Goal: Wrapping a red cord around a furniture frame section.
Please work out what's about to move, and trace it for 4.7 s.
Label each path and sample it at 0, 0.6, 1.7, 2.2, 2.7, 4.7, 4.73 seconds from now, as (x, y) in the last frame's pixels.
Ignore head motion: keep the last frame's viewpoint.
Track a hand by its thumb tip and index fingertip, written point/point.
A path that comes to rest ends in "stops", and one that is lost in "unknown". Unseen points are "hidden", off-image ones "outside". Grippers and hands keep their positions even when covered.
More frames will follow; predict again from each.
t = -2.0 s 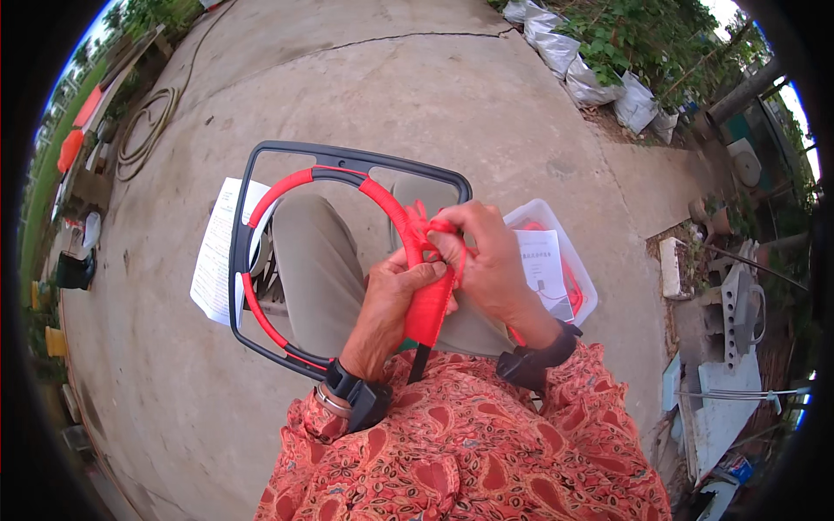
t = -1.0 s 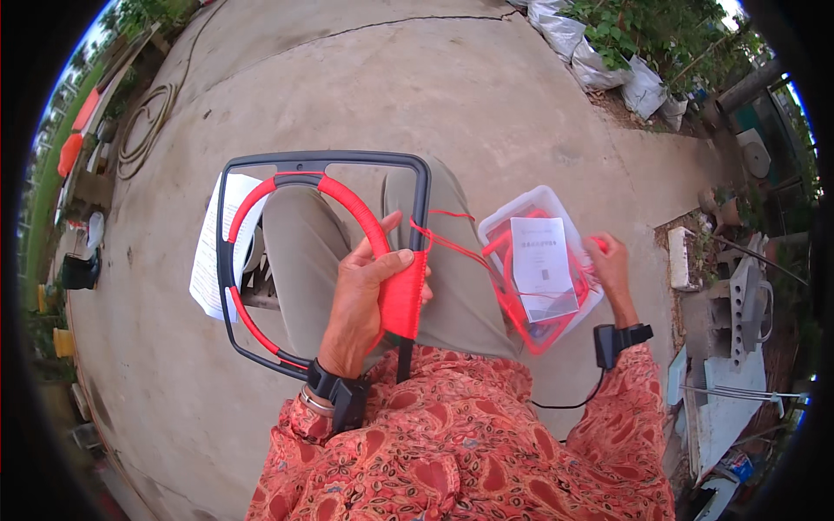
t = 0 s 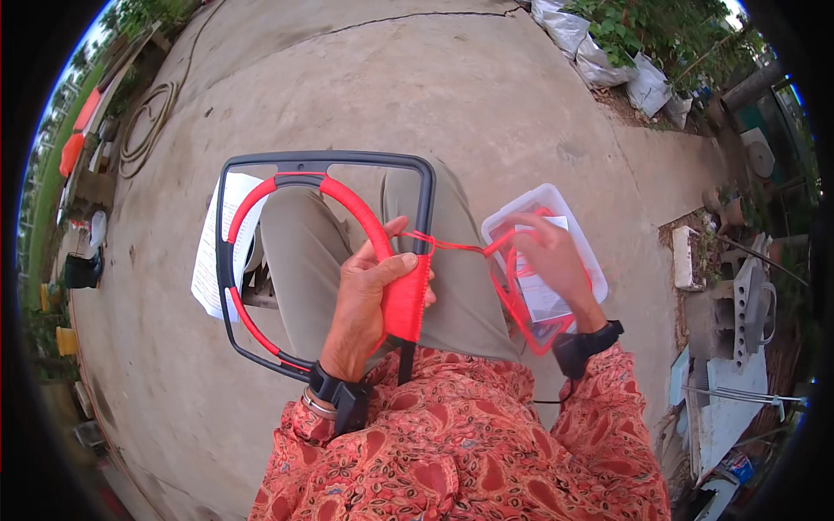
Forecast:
black frame with red-wrapped ring: (323, 260) (323, 258) (341, 254) (342, 257) (343, 254) (332, 255) (329, 255)
bundle of red cord: (532, 254) (559, 258) (503, 310) (503, 311) (498, 302) (493, 270) (483, 270)
left hand: (413, 257)/(406, 223) (421, 258)/(415, 224) (442, 265)/(446, 269) (444, 266)/(444, 268) (433, 267)/(434, 268) (411, 252)/(416, 254) (410, 252)/(416, 254)
right hand: (520, 241)/(513, 227) (547, 255)/(546, 246) (493, 286)/(492, 299) (492, 287)/(493, 300) (487, 281)/(486, 292) (480, 252)/(470, 241) (471, 253)/(462, 241)

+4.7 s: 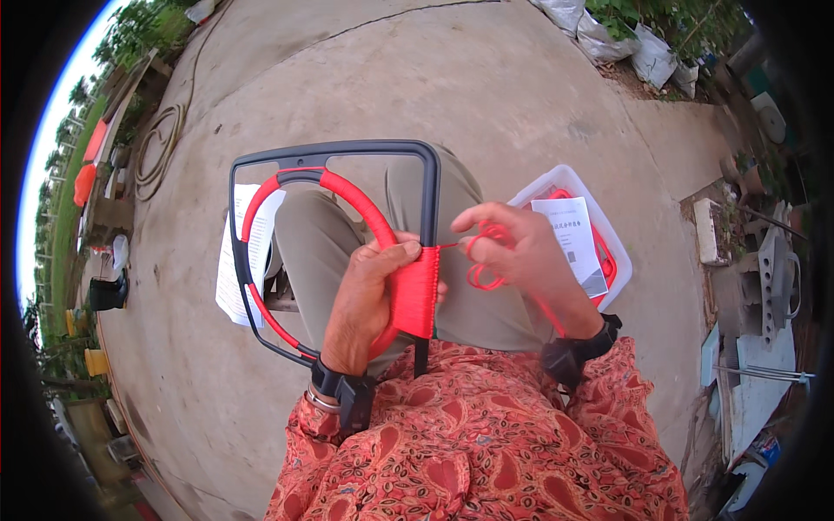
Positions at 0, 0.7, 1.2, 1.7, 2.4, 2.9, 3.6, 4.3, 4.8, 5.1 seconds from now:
black frame with red-wrapped ring: (334, 253) (339, 254) (331, 252) (338, 249) (284, 274) (302, 286) (319, 276) (306, 273) (312, 266) (319, 261)
bundle of red cord: (490, 254) (471, 256) (458, 261) (461, 262) (390, 265) (450, 219) (444, 217) (483, 169) (413, 224) (437, 219)
left hand: (414, 242)/(421, 245) (416, 248)/(423, 253) (393, 245)/(398, 251) (394, 247)/(400, 253) (265, 252)/(292, 267) (290, 276)/(311, 289) (338, 263)/(360, 274) (403, 244)/(407, 242) (431, 245)/(435, 241) (436, 247)/(437, 231)
right hand: (475, 237)/(466, 226) (453, 255)/(452, 252) (438, 256)/(443, 258) (443, 255)/(449, 259) (357, 253)/(362, 258) (418, 211)/(412, 192) (466, 223)/(450, 196) (502, 179)/(496, 173) (421, 219)/(418, 204) (432, 230)/(437, 223)

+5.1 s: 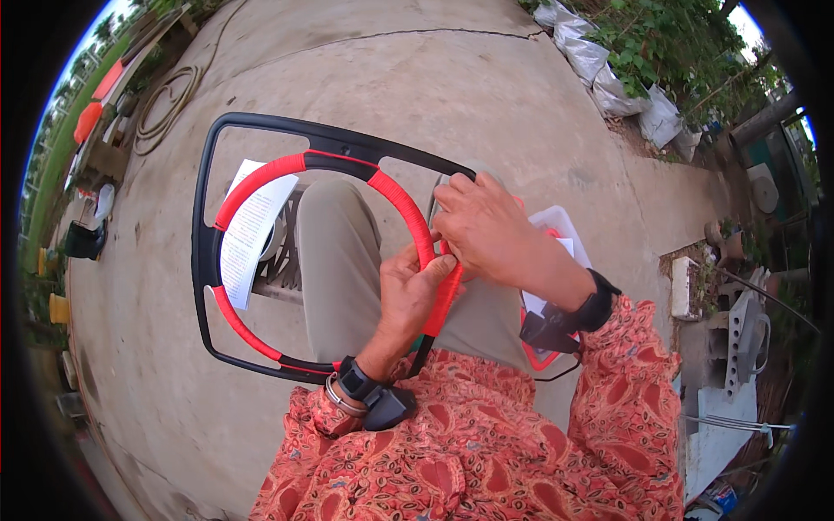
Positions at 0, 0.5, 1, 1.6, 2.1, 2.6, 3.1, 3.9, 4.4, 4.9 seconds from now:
black frame with red-wrapped ring: (326, 247) (355, 247) (358, 247) (344, 254) (346, 248) (337, 252) (333, 253) (325, 257) (324, 256) (336, 255)
bundle of red cord: (456, 228) (493, 216) (498, 221) (648, 271) (500, 218) (586, 290) (581, 269) (574, 271) (482, 273) (533, 273)
left hand: (451, 255)/(451, 240) (459, 264)/(463, 255) (453, 272)/(454, 250) (428, 262)/(433, 247) (431, 262)/(434, 253) (425, 254)/(427, 250) (421, 251)/(423, 247) (418, 253)/(420, 248) (418, 253)/(421, 248) (432, 245)/(437, 252)
right hand: (449, 238)/(455, 231) (508, 263)/(516, 259) (486, 261)/(472, 246) (665, 279)/(658, 273) (489, 223)/(484, 217) (574, 289)/(572, 294) (568, 274)/(564, 264) (557, 274)/(557, 261) (465, 268)/(468, 272) (514, 259)/(520, 285)

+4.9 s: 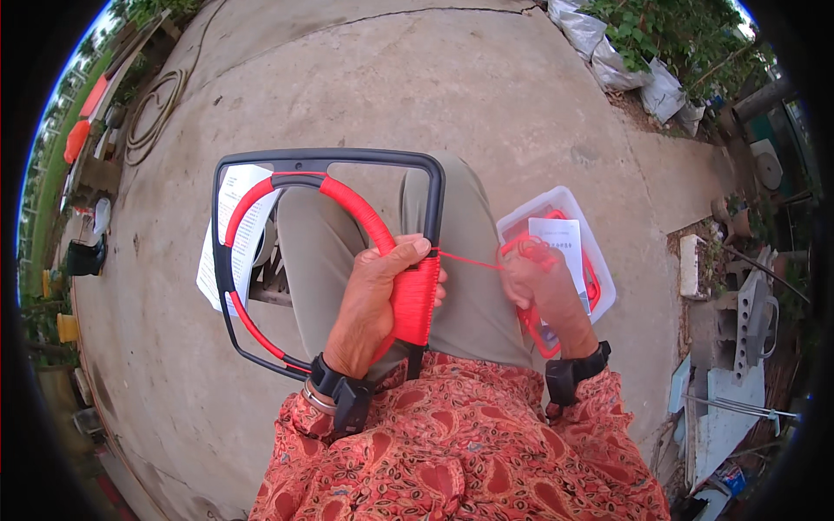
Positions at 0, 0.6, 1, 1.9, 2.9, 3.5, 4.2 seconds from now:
black frame with red-wrapped ring: (325, 260) (333, 261) (330, 264) (336, 265) (324, 262) (328, 276) (310, 294)
bundle of red cord: (532, 267) (475, 260) (468, 275) (488, 263) (496, 227) (408, 201) (348, 219)
left hand: (423, 244)/(429, 249) (422, 256)/(424, 255) (420, 250)/(425, 254) (417, 255)/(422, 265) (395, 248)/(402, 253) (336, 246)/(369, 256) (288, 287)/(321, 289)
right hand: (510, 254)/(518, 280) (452, 266)/(452, 268) (451, 275)/(452, 259) (464, 271)/(482, 283) (462, 230)/(459, 246) (373, 223)/(369, 232) (312, 265)/(314, 262)

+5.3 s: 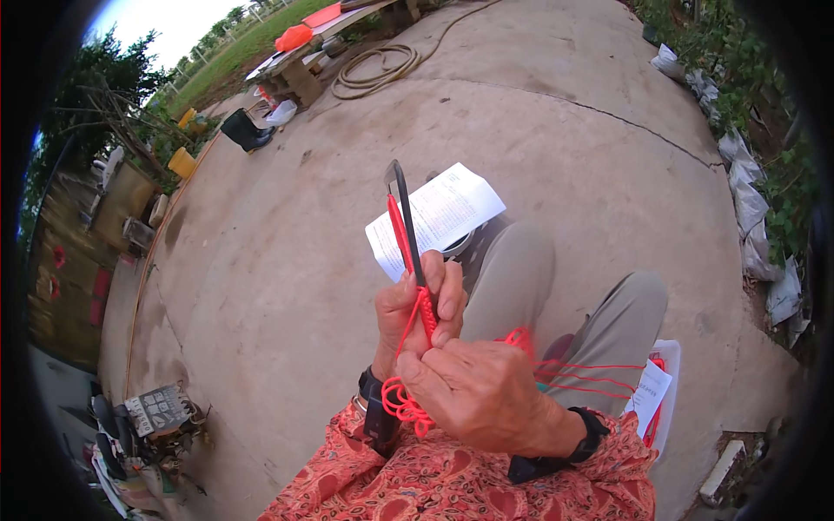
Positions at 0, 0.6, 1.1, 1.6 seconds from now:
black frame with red-wrapped ring: (413, 274) (418, 295) (469, 270) (545, 312)
bundle of red cord: (414, 397) (498, 370) (616, 328) (623, 377)
left hand: (398, 271)/(428, 289) (394, 256)/(428, 278) (540, 283)/(535, 290) (575, 312)/(587, 326)
right hand: (420, 375)/(413, 362) (454, 367)/(458, 336) (577, 317)/(572, 296) (583, 361)/(602, 337)

